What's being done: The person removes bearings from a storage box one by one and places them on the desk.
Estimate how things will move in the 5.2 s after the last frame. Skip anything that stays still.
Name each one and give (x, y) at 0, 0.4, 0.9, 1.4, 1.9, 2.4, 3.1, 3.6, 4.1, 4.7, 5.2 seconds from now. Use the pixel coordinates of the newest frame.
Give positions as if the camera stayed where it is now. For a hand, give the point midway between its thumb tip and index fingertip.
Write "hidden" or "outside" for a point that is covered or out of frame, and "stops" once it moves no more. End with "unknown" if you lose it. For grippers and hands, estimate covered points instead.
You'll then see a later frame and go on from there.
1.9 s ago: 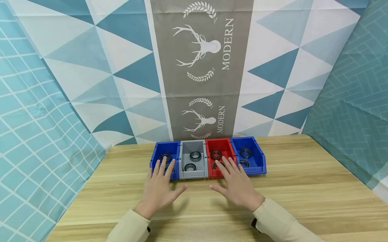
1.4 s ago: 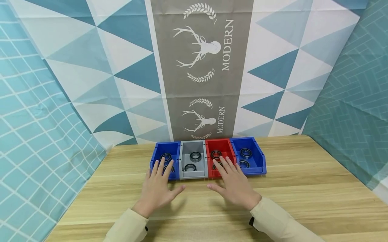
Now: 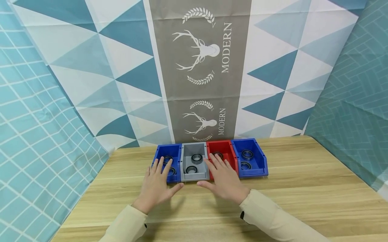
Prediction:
left hand: (173, 172) (172, 172) (172, 171) (171, 169) (172, 169) (171, 169) (172, 168) (171, 165) (171, 164) (171, 161) (169, 164)

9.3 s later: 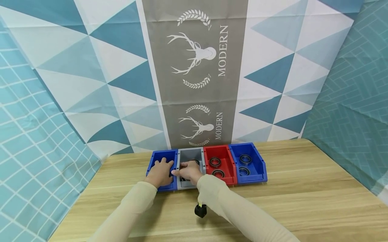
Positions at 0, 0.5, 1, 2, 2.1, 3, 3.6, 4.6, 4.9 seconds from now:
black and silver ball bearing: hidden hidden hidden (161, 173) (161, 174) (159, 185) (159, 194) (160, 204) (160, 207)
left hand: (168, 171) (169, 169) (169, 165) (163, 170) (163, 170) (163, 181) (163, 191) (164, 202) (165, 206)

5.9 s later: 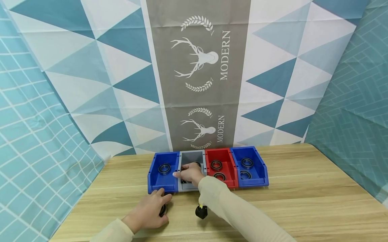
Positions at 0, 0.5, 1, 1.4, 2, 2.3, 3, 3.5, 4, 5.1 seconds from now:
left hand: (166, 212) (166, 211) (166, 199) (164, 185) (165, 177) (166, 174) (168, 171) stops

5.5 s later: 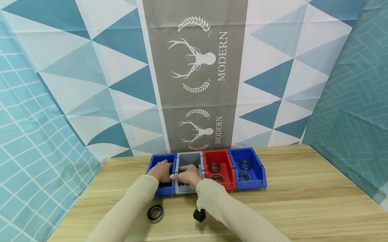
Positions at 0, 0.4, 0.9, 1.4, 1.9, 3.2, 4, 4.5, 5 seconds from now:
black and silver ball bearing: hidden hidden hidden (168, 173) (168, 173) (162, 174) (161, 174) (158, 174) (157, 177)
left hand: (169, 173) (168, 173) (169, 173) (168, 172) (168, 171) (164, 174) (163, 175) (159, 175) (159, 177)

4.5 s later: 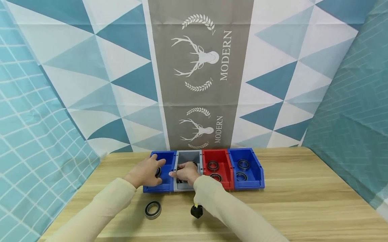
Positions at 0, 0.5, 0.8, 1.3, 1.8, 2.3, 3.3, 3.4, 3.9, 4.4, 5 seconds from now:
black and silver ball bearing: (157, 171) (156, 175) (156, 177) (155, 181) (156, 186) (153, 193) (151, 208) (151, 209) (150, 216) (149, 224) (149, 231)
left hand: (159, 172) (158, 174) (158, 177) (157, 181) (158, 186) (155, 196) (153, 212) (153, 214) (152, 220) (152, 231) (153, 237)

